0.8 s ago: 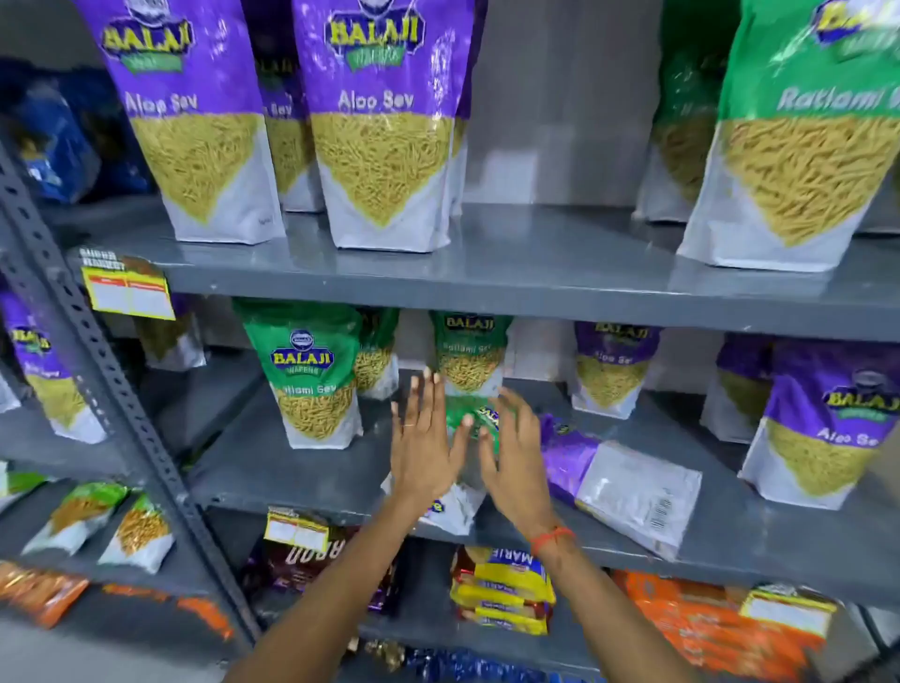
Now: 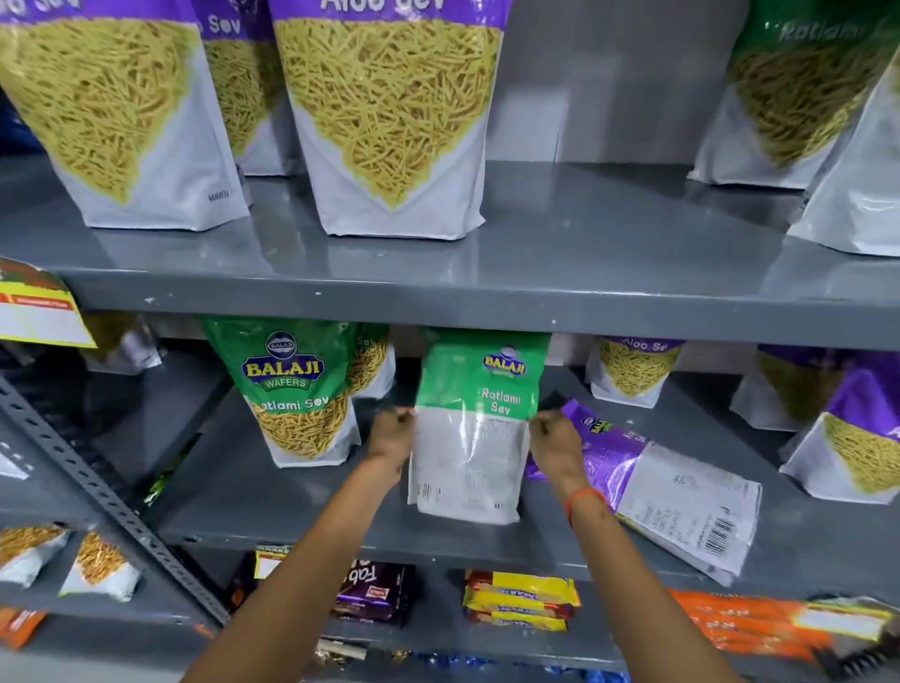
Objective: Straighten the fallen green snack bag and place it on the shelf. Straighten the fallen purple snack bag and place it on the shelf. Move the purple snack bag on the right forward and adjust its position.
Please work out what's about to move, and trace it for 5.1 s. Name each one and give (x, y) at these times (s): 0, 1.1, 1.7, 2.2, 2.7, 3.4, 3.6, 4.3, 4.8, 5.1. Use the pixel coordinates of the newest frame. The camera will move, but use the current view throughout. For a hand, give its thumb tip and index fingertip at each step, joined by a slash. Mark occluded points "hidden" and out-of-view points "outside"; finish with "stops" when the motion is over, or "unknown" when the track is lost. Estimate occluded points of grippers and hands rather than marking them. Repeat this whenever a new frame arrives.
green Balaji Ratlami Sev bag: (474, 423) (464, 401) (476, 389) stops
purple Balaji Aloo Sev bag: (657, 486) (657, 486) (636, 479) (629, 467) (661, 405) (669, 412) (659, 410) (669, 396) stops
purple Balaji Aloo Sev bag: (858, 427) (858, 427) (858, 427) (858, 427) (858, 427) (858, 427) (858, 427) (858, 427) (894, 440) outside
left hand: (408, 414)/(420, 426) (472, 448)/(442, 426) (520, 476)/(497, 496) (611, 486)/(612, 482) (633, 425)/(618, 407) (701, 457)/(637, 429) (669, 456)/(641, 429) (886, 480)/(804, 426) (883, 541)/(845, 510) outside/(890, 537)
right hand: (536, 424)/(524, 434) (511, 440)/(522, 390) (592, 432)/(603, 420) (690, 454)/(692, 471) (726, 442)/(713, 427) (717, 467)/(711, 437) (691, 457)/(696, 427) outside outside outside

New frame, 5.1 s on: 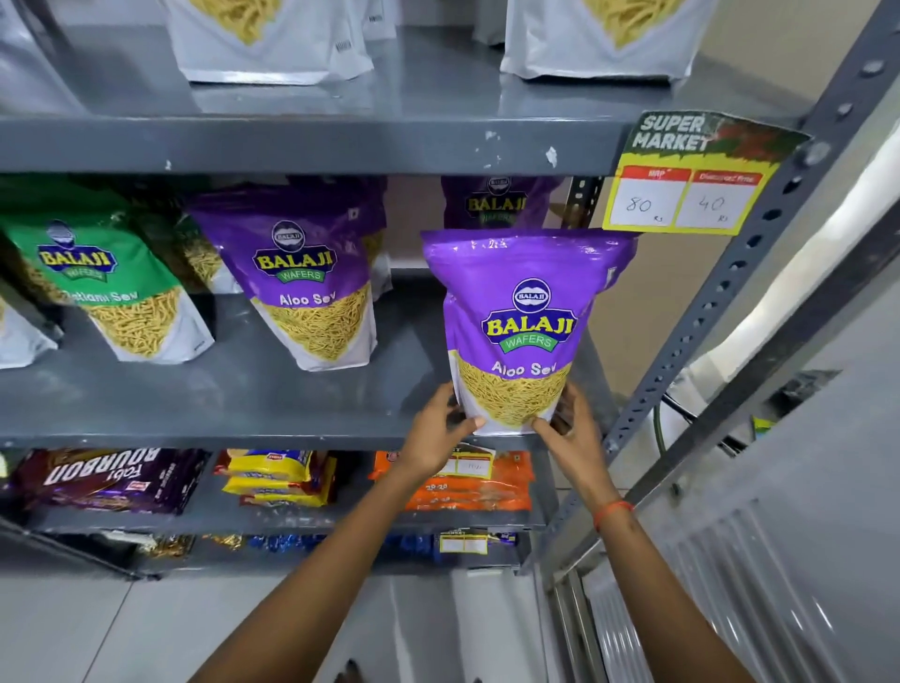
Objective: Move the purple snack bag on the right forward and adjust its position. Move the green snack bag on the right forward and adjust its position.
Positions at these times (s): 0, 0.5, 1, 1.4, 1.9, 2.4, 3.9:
green Balaji Ratlami Sev bag: (98, 276) (98, 276) (98, 276) (98, 276) (98, 276) (98, 276) (103, 331)
purple Balaji Aloo Sev bag: (301, 276) (301, 276) (322, 295) (333, 335) (295, 333) stops
purple Balaji Aloo Sev bag: (520, 331) (538, 337) stops
left hand: (484, 421)/(471, 389) (359, 334)/(303, 294) (299, 376)/(289, 357) (291, 420)/(285, 395) (252, 403)/(218, 356) (74, 339)/(11, 307) (45, 404)/(50, 377)
right hand: (529, 420)/(550, 380) (394, 346)/(405, 304) (322, 363)/(357, 328) (320, 415)/(356, 373) (298, 371)/(370, 338) (120, 332)/(156, 296) (60, 388)/(138, 342)

